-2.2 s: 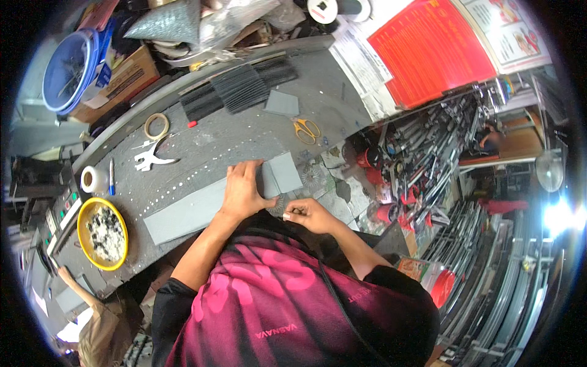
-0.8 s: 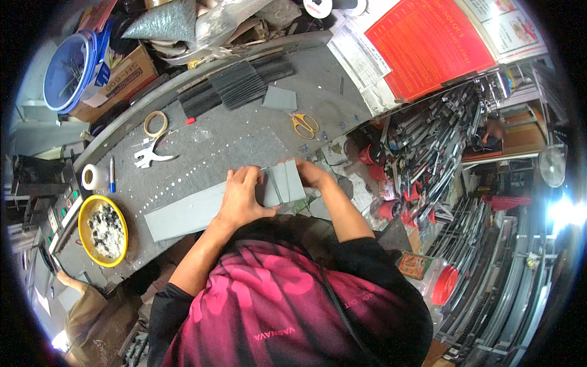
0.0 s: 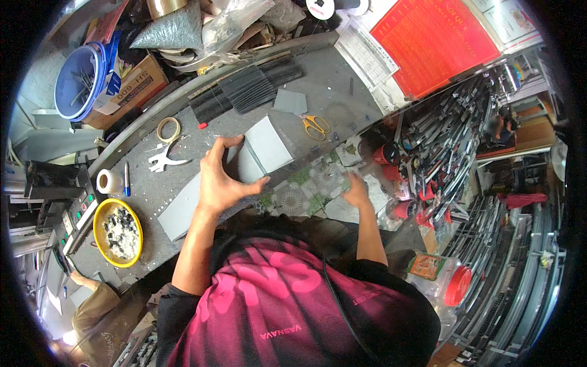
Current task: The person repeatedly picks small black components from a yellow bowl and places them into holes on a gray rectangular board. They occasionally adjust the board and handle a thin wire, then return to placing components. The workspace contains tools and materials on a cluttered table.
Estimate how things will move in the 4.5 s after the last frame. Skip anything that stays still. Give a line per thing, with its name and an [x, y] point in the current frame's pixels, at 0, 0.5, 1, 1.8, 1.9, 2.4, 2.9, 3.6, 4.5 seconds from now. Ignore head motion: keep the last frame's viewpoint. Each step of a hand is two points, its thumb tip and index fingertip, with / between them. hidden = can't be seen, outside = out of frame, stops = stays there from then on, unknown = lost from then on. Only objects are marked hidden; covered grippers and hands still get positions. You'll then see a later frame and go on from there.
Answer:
long gray rectangular board: [226, 174] [220, 179] [231, 193] [232, 197] [230, 194] [232, 198] [237, 201] [239, 209] [230, 199]
left hand: [262, 178]/[239, 142] [261, 179]/[237, 141] [276, 196]/[254, 156] [280, 199]/[264, 158] [279, 192]/[262, 152] [283, 199]/[267, 160] [290, 203]/[281, 166] [284, 210]/[277, 173] [280, 195]/[265, 156]
right hand: [341, 192]/[345, 173] [275, 180]/[271, 173] [263, 145]/[265, 138] [285, 177]/[286, 177] [298, 202]/[301, 201] [287, 168]/[283, 164] [287, 164]/[299, 161] [275, 154]/[280, 152] [290, 180]/[291, 176]

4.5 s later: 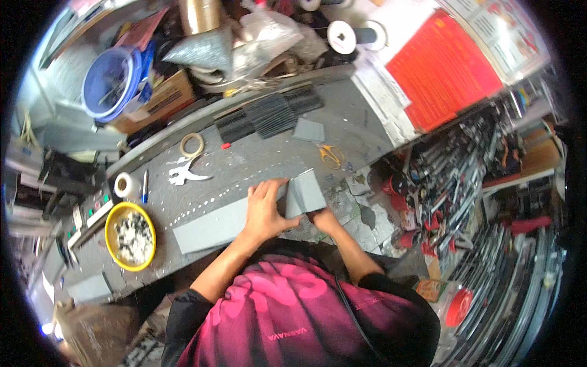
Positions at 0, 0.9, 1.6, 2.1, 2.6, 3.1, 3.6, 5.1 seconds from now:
long gray rectangular board: [248, 217] [244, 209] [244, 209] [244, 209] [244, 207] [247, 204] [248, 203] [242, 213]
left hand: [296, 218]/[286, 181] [294, 202]/[284, 174] [261, 237]/[256, 227] [248, 230]/[249, 237] [201, 254]/[199, 256] [200, 249]/[198, 248] [192, 253]/[189, 250] [177, 239]/[172, 235]
right hand: [305, 205]/[305, 201] [299, 215]/[294, 221] [275, 224]/[274, 227] [246, 262]/[246, 260] [215, 247]/[194, 222] [214, 241]/[196, 212] [216, 243]/[197, 213] [212, 256]/[190, 229]

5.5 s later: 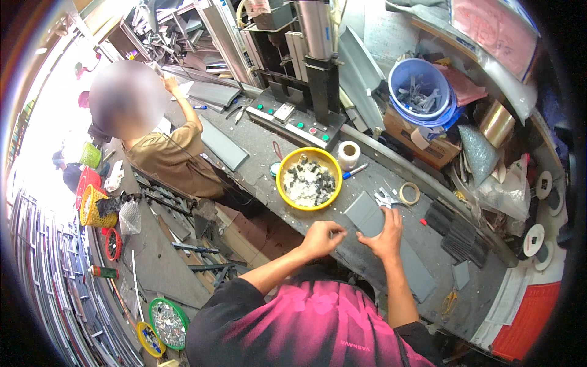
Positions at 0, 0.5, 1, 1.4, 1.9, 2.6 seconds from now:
long gray rectangular board: [394, 246] [386, 264] [378, 267] [389, 251] [377, 267] [389, 251]
left hand: [343, 234]/[342, 232] [354, 225]/[357, 223] [345, 228]/[348, 224] [338, 240]/[334, 241] [331, 244]/[334, 236] [341, 247]/[340, 245]
right hand: [360, 236]/[381, 210] [348, 264]/[364, 234] [337, 264]/[351, 235] [351, 235]/[372, 210] [332, 263]/[347, 234] [352, 239]/[373, 211]

